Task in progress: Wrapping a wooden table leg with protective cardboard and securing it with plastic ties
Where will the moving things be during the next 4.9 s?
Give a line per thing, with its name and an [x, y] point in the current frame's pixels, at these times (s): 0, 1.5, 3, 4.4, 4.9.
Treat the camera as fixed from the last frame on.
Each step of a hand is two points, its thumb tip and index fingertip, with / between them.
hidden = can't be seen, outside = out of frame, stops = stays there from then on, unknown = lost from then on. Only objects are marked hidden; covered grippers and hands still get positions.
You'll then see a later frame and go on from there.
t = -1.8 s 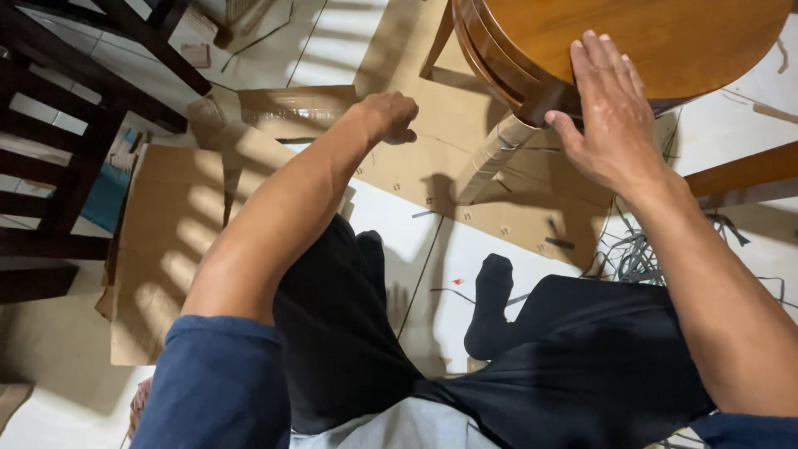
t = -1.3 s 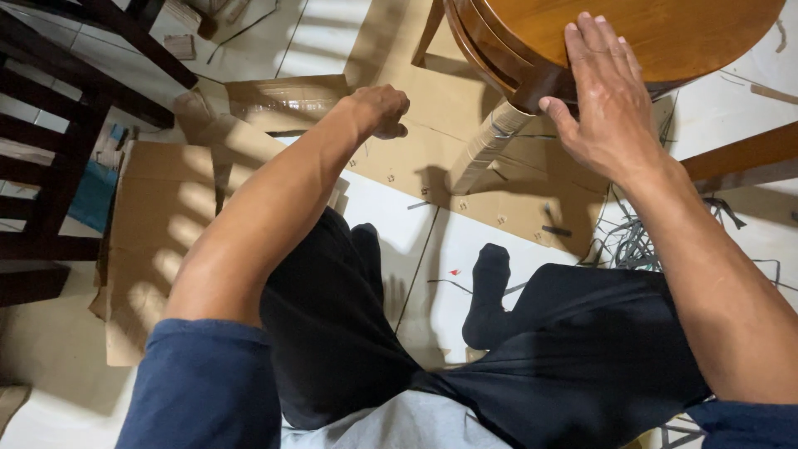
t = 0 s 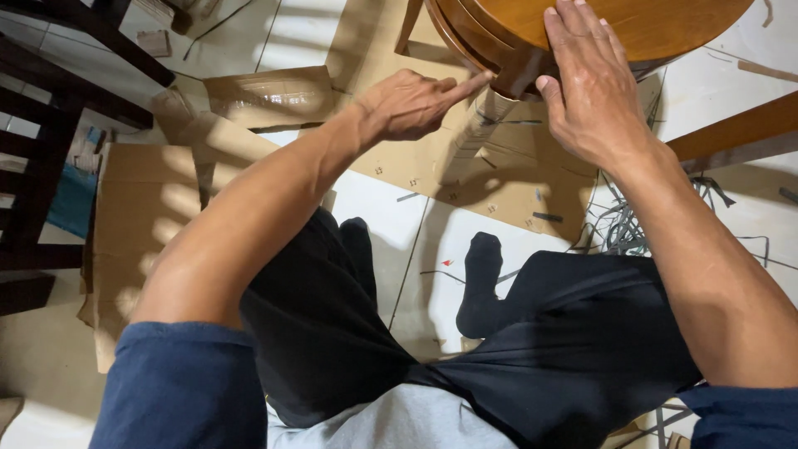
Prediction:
left hand: [448, 103]/[487, 70] [388, 45]/outside [411, 51]/[442, 15] [375, 77]/[378, 86] [372, 102]/[378, 95]
right hand: [551, 77]/[555, 14] [534, 91]/[546, 19] [532, 102]/[550, 20] [556, 86]/[553, 23] [551, 92]/[556, 23]

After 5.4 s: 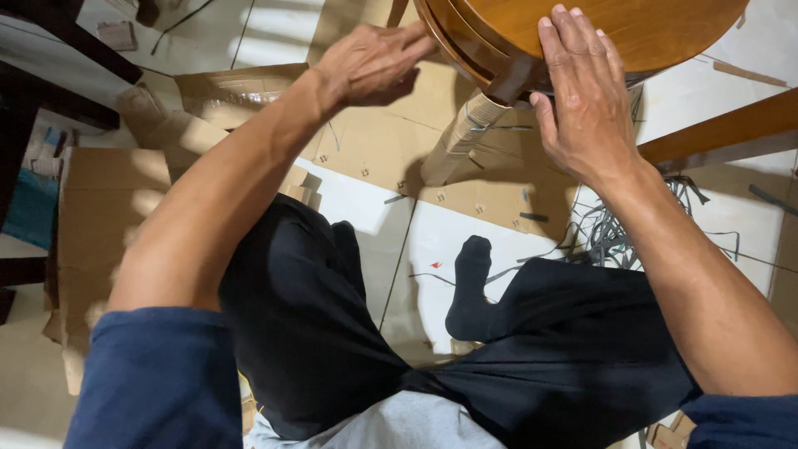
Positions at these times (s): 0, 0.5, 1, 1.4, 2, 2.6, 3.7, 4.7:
left hand: [405, 56]/[423, 41] [428, 94]/[467, 59] [446, 112]/[452, 105] [434, 107]/[469, 89] [446, 120]/[453, 114] [436, 112]/[435, 110] [452, 194]/[456, 192] [480, 204]/[482, 192]
right hand: [540, 92]/[546, 22] [538, 93]/[548, 22] [536, 94]/[545, 21] [534, 94]/[542, 23] [533, 93]/[540, 20] [549, 89]/[541, 24] [559, 286]/[556, 278] [520, 306]/[527, 299]

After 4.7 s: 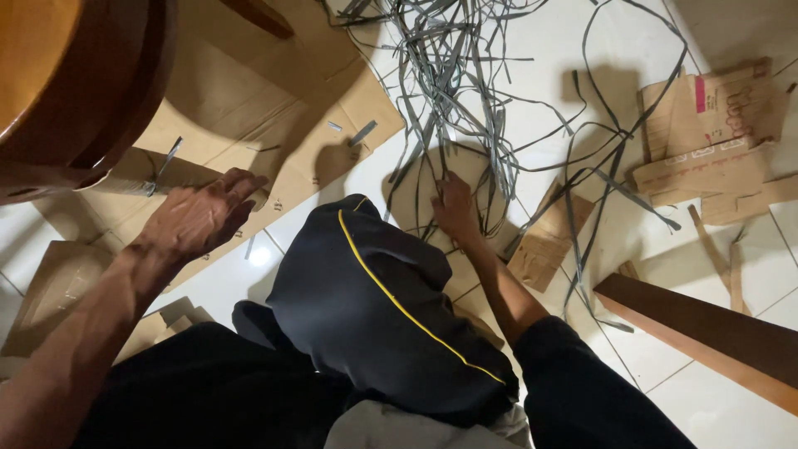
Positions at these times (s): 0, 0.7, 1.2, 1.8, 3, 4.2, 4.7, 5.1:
short grey plastic tie: hidden hidden hidden [125, 88] hidden [178, 183] [208, 201] [195, 207]
left hand: [254, 208]/[261, 180] [226, 235]/[239, 204] [217, 237]/[232, 208] [141, 243]/[150, 192] [205, 212]/[153, 172] [142, 190]/[150, 172] [186, 212]/[189, 211] [178, 220]/[178, 217]
right hand: [434, 199]/[438, 184] [387, 95]/[380, 76] [395, 70]/[389, 48] [189, 96]/[138, 91] [281, 118]/[295, 110] [218, 206]/[226, 171] [229, 182]/[240, 181] [216, 188]/[214, 194]

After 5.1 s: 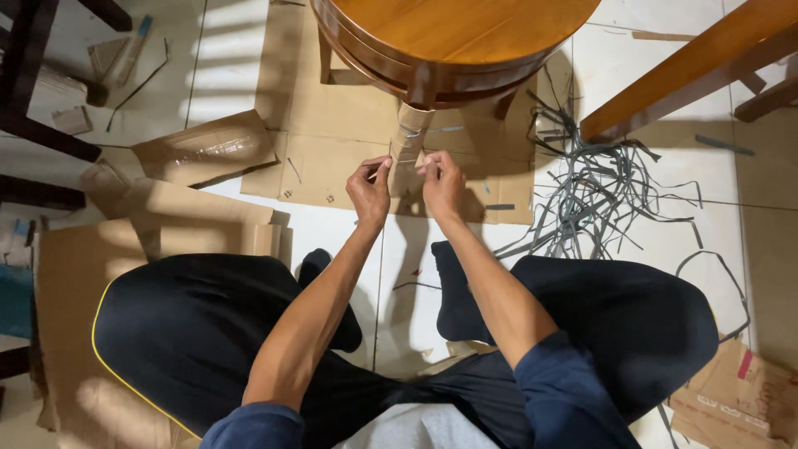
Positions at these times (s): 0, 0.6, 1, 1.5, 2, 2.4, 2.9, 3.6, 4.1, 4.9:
short grey plastic tie: [405, 162] [401, 160] [401, 166] [403, 169] [405, 177] [408, 160] [419, 154] [412, 155] [418, 149] [411, 157]
left hand: [389, 161]/[389, 160] [398, 157]/[397, 156] [405, 167]/[400, 173] [407, 171]/[402, 174] [408, 180]/[405, 181] [397, 179]/[394, 171] [406, 153]/[409, 155] [416, 166]/[416, 157] [411, 163]/[414, 148] [394, 159]/[394, 165]
right hand: [427, 162]/[422, 164] [409, 164]/[406, 162] [406, 162]/[401, 158] [407, 163]/[407, 158] [397, 167]/[397, 157] [425, 157]/[416, 155] [423, 154]/[420, 160] [419, 162]/[413, 168] [416, 168]/[410, 174] [431, 160]/[428, 147]

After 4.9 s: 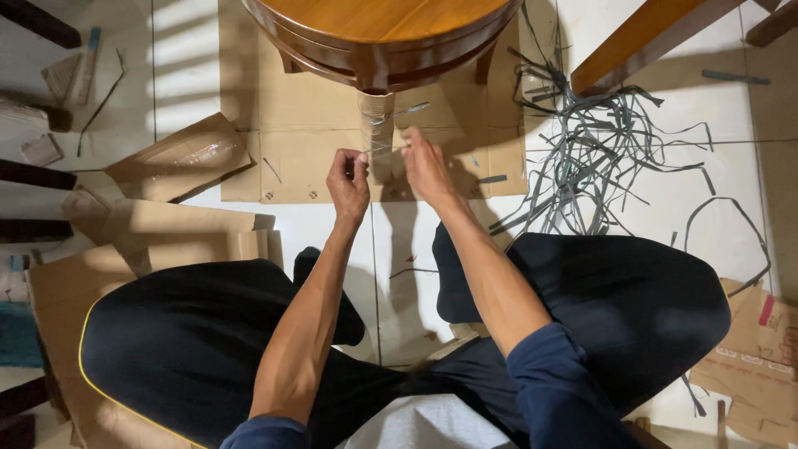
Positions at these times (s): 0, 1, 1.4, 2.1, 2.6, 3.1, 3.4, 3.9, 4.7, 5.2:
short grey plastic tie: [380, 148] [388, 132] [389, 131] [402, 139] [397, 137] [393, 136] [393, 136] [393, 143] [388, 137] [390, 132]
left hand: [363, 154]/[364, 160] [376, 136]/[371, 143] [385, 141]/[379, 146] [387, 138]/[391, 143] [391, 138]/[390, 135] [389, 140]/[388, 139] [389, 142]/[389, 140] [376, 142]/[382, 150] [383, 148]/[381, 148] [385, 140]/[383, 142]
right hand: [402, 149]/[398, 135] [413, 126]/[408, 134] [412, 127]/[404, 129] [415, 126]/[417, 134] [404, 152]/[401, 151] [401, 137]/[400, 136] [395, 139]/[404, 142] [407, 137]/[404, 137] [411, 132]/[413, 127] [408, 129]/[412, 125]

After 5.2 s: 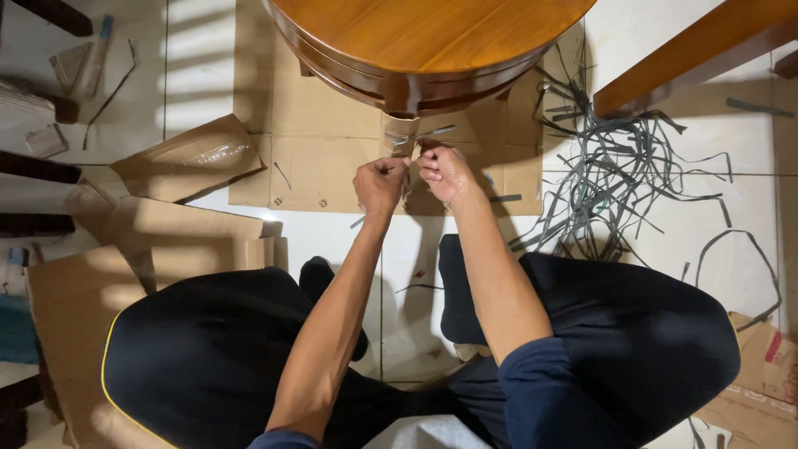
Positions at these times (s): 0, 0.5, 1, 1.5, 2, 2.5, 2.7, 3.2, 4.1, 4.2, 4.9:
short grey plastic tie: [413, 155] [411, 159] [412, 163] [411, 159] [410, 157] [408, 158] [404, 159] [404, 163] [399, 166] [400, 164] [408, 154]
right hand: [430, 153]/[436, 149] [419, 168]/[414, 168] [421, 173]/[417, 177] [408, 176]/[409, 175] [413, 161]/[415, 156] [408, 160]/[409, 156] [408, 165]/[405, 158] [406, 166]/[404, 159] [401, 173]/[397, 164] [401, 171]/[397, 162] [407, 160]/[403, 166]

